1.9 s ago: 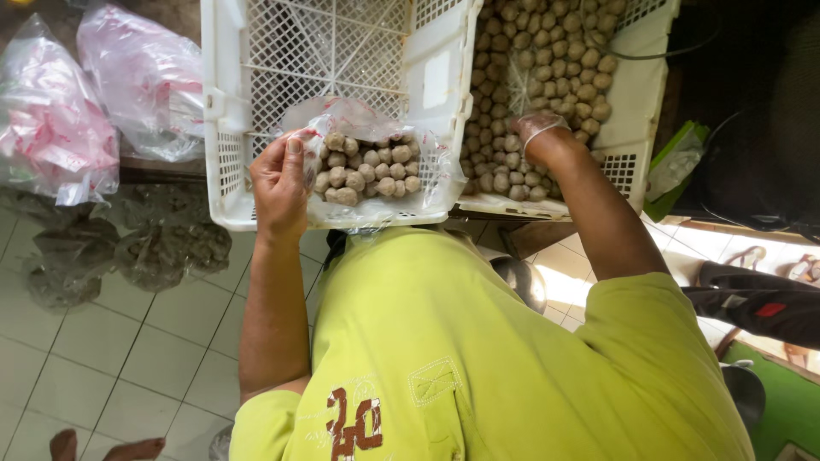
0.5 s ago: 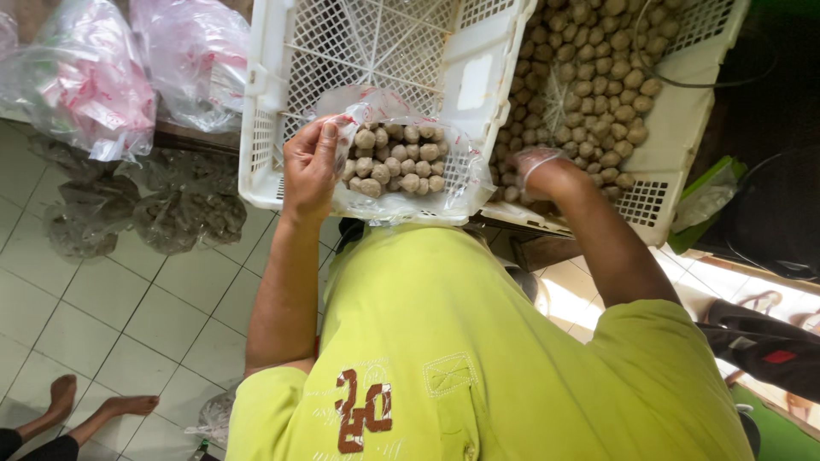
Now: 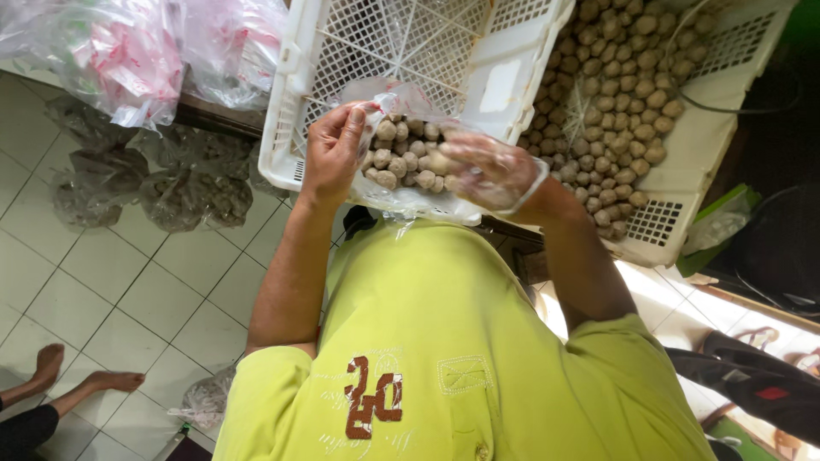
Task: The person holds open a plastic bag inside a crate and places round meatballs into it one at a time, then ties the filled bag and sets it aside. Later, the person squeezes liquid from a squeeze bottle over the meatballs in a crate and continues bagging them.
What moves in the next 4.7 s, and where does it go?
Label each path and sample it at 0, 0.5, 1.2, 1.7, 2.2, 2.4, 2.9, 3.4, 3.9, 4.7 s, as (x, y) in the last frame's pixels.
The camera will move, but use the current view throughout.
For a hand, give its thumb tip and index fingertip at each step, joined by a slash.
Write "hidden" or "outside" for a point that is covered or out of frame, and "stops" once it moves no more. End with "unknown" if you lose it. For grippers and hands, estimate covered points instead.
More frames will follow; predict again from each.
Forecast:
clear plastic bag of meatballs: (407, 151) (414, 155) (407, 159) (427, 169) (417, 159) (414, 157) (415, 151) (427, 155) stops
left hand: (361, 112)/(378, 108) (353, 115)/(370, 115) (377, 116)/(394, 110) (367, 134)/(383, 130) (345, 131)/(360, 123) (345, 124)/(360, 121) (359, 116)/(373, 111) (393, 122)/(407, 120) (388, 125)/(405, 119) (369, 98)/(379, 88)
right hand: (461, 189)/(450, 158) (540, 195)/(541, 170) (551, 170)/(529, 154) (637, 171)/(645, 156) (603, 170)/(608, 154) (589, 147)/(589, 132) (580, 144)/(579, 129) (625, 128)/(621, 127) (455, 202)/(458, 182) (470, 158)/(464, 162)

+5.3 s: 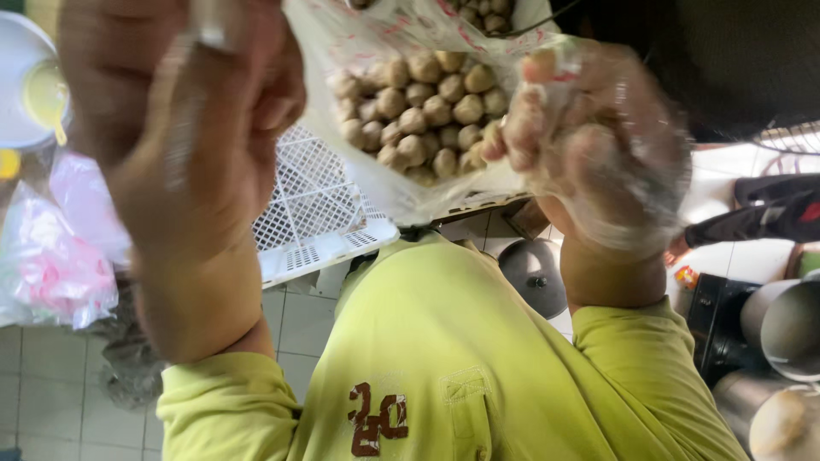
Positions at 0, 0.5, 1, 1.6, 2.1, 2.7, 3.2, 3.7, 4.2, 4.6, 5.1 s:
clear plastic bag of meatballs: (416, 113) (458, 135) (479, 130) hidden hidden hidden (441, 142) stops
blue plastic colander: hidden (501, 389) (501, 389) (501, 389) (499, 397) (528, 400) (610, 299) (510, 164) (356, 154) (479, 218) (533, 416)
left hand: (207, 32)/(236, 26) (426, 163)/(439, 145) (443, 125)/(448, 100) (390, 165)/(403, 127) unknown
right hand: (598, 152)/(566, 77) (404, 190)/(417, 159) (439, 383)/(450, 380) (452, 427)/(447, 422) (465, 399)/(461, 386) (485, 460)/outside outside/(665, 447) (611, 228)/(639, 200) (220, 266)/(175, 245) (517, 353)/(532, 340) (491, 450)/(494, 449)

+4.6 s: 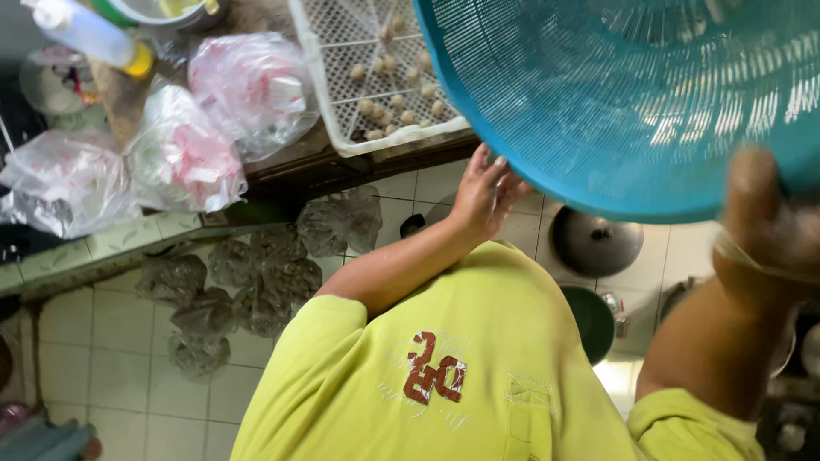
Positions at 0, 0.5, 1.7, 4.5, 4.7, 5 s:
blue plastic colander: (628, 83) (626, 360) (595, 326) hidden hidden hidden
left hand: (502, 157)/(505, 138) (514, 225)/(521, 220) (362, 227)/(364, 220) unknown
right hand: (730, 159)/(760, 129) (587, 390)/(588, 392) (534, 300)/(532, 294) (462, 113)/(465, 101) (453, 110)/(452, 95) outside

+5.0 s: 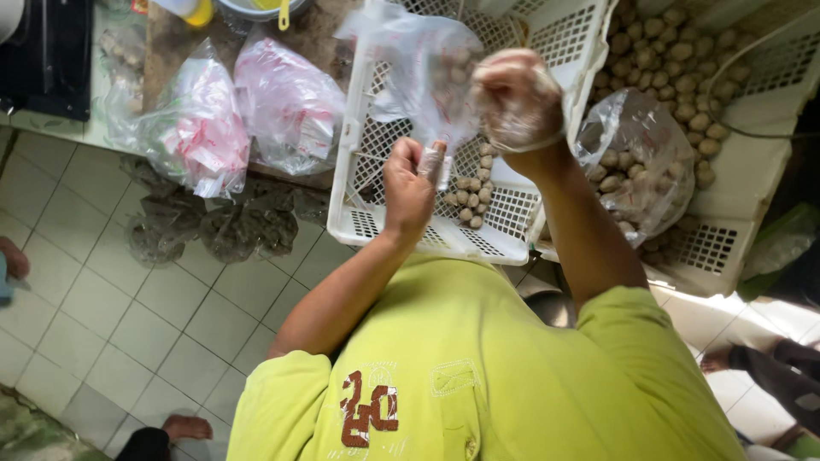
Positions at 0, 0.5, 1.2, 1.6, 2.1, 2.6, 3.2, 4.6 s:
translucent plastic bag with red print: (429, 70) (434, 49) (487, 75) (456, 84) (441, 99) (459, 83) (450, 114) (451, 93)
left hand: (438, 144)/(427, 163) (379, 57)/(379, 34) (423, 138)/(387, 68) (421, 150)/(398, 77) (414, 149)/(390, 80) (416, 157)/(407, 81) (414, 158)/(401, 93) (431, 148)/(413, 79)
right hand: (480, 84)/(485, 80) outside (545, 107)/(549, 103) (439, 179)/(443, 169) (412, 182)/(396, 160) (450, 150)/(445, 153) (453, 199)/(457, 185) (440, 167)/(438, 161)

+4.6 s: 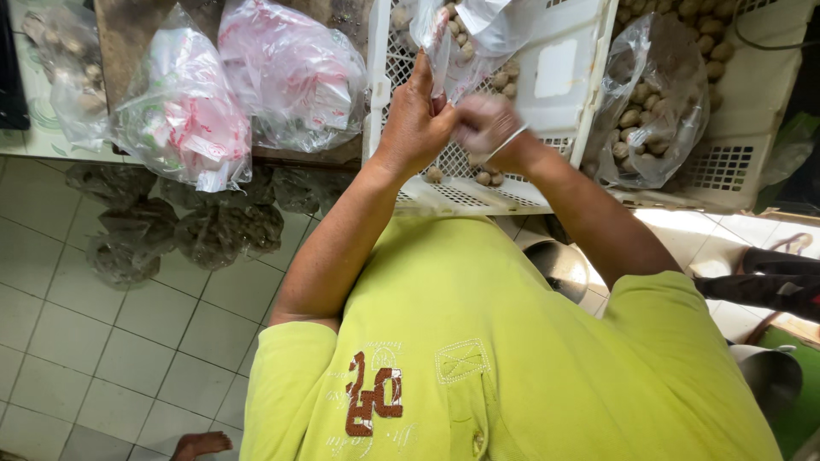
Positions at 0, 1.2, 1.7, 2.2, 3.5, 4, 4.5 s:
translucent plastic bag with red print: (468, 38) (473, 65) (485, 49) (485, 39) (488, 40) (481, 57) (488, 52)
right hand: (451, 125)/(447, 120) (426, 150)/(413, 129) (497, 102)/(493, 83) (489, 116)/(482, 104) (468, 174)/(460, 170) (517, 137)/(512, 130) (474, 134)/(478, 129)

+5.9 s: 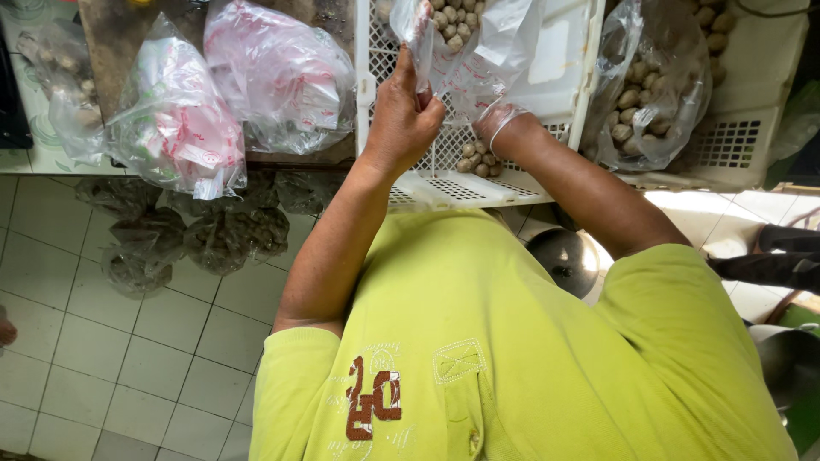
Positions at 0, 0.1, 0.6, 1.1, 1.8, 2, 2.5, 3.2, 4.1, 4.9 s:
translucent plastic bag with red print: (468, 45) (466, 36) (455, 31) (467, 43) (459, 31) (450, 49) (468, 43) (468, 24) (467, 64) (458, 63)
left hand: (431, 98)/(405, 24) (434, 98)/(408, 22) (432, 100)/(413, 21) (430, 102)/(410, 25) (431, 103)/(411, 25) (432, 101)/(414, 32) (432, 104)/(411, 25) (434, 98)/(417, 18) (428, 109)/(405, 38) (432, 109)/(417, 38)
right hand: (493, 131)/(487, 129) (497, 136)/(483, 126) (479, 49)/(473, 45) (461, 151)/(464, 148) (471, 97)/(463, 99) (467, 34)/(462, 35) (490, 148)/(493, 146) (482, 161)/(479, 158) (463, 158)/(467, 164) (490, 96)/(490, 98)

